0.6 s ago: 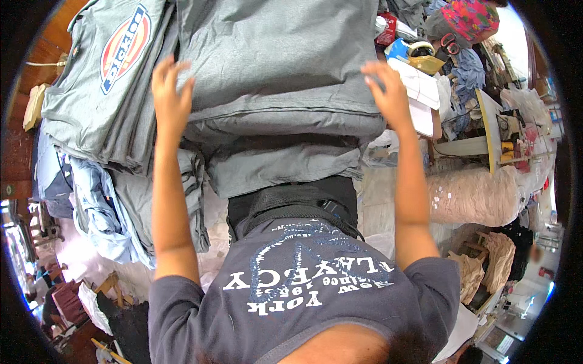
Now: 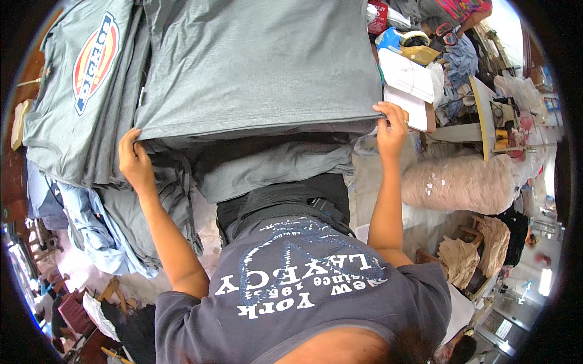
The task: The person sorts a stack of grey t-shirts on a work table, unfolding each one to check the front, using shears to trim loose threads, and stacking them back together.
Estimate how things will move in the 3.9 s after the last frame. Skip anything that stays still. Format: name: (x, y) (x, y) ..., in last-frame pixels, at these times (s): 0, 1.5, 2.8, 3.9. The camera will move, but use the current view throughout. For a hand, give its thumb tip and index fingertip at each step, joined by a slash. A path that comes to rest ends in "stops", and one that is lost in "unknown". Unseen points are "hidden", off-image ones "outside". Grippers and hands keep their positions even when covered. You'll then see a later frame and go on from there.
grey t-shirt: (260, 59) (255, 57) (270, 50) (258, 48)
left hand: (138, 144)/(140, 131) (133, 113)/(136, 115) (141, 109)/(133, 111) (198, 116)/(195, 113)
right hand: (384, 120)/(378, 110) (388, 91)/(391, 90) (383, 95)/(383, 91) (380, 69)/(381, 64)

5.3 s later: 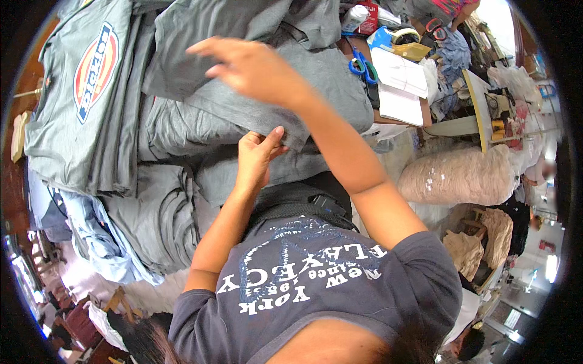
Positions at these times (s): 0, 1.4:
left hand: (280, 129)/(277, 137) (313, 132)/(311, 118)
right hand: (220, 67)/(207, 50) (347, 107)/(351, 112)

